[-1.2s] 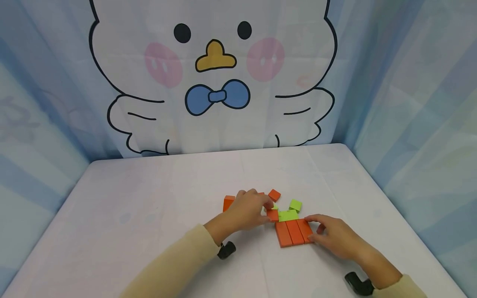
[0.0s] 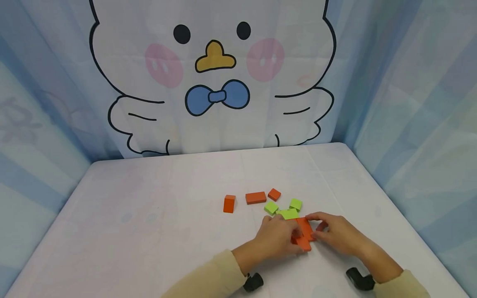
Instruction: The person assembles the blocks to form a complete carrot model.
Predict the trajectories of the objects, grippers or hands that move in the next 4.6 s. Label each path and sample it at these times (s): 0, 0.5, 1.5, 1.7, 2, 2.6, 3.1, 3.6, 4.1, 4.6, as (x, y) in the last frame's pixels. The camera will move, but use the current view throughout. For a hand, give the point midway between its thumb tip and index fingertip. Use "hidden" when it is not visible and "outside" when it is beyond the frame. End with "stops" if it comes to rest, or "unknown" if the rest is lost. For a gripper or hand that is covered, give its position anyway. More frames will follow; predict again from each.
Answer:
small orange square block: (274, 195) (274, 195) (274, 195) (274, 195) (274, 195) (274, 195) (274, 194) (275, 193) (276, 190) (277, 217)
left hand: (302, 244) (308, 245) (304, 243) (304, 243) (304, 243) (273, 202) (274, 193) (274, 191) (275, 189) (275, 216)

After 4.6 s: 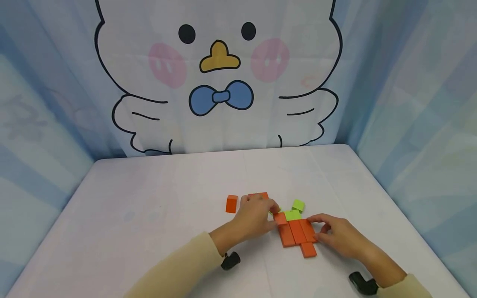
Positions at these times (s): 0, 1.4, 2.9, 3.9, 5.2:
small orange square block: (280, 219) (276, 236) (297, 250) stops
left hand: (278, 217) (274, 234) (297, 248) (280, 230) (258, 196)

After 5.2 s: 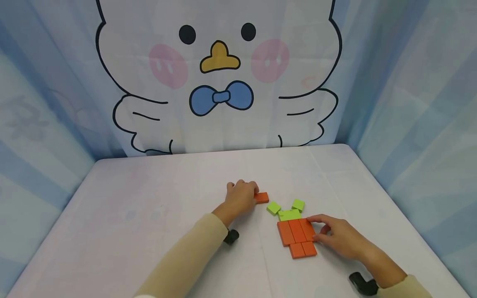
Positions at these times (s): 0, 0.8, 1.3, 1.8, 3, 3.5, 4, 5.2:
orange rectangular block: (259, 198) (259, 197) (285, 228) (303, 256) (309, 263) stops
left hand: (258, 196) (258, 196) (281, 226) (298, 254) (307, 260) (304, 260) (289, 240) (236, 198)

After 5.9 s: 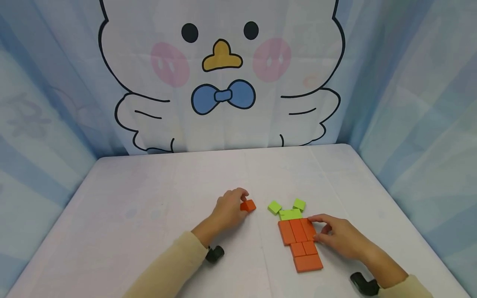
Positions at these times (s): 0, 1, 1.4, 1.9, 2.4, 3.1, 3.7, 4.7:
orange triangular block: (248, 206) (263, 220) (293, 248) (317, 280) (315, 273) (315, 272) stops
left hand: (248, 204) (267, 218) (295, 248) (320, 280) (317, 274) (316, 271) stops

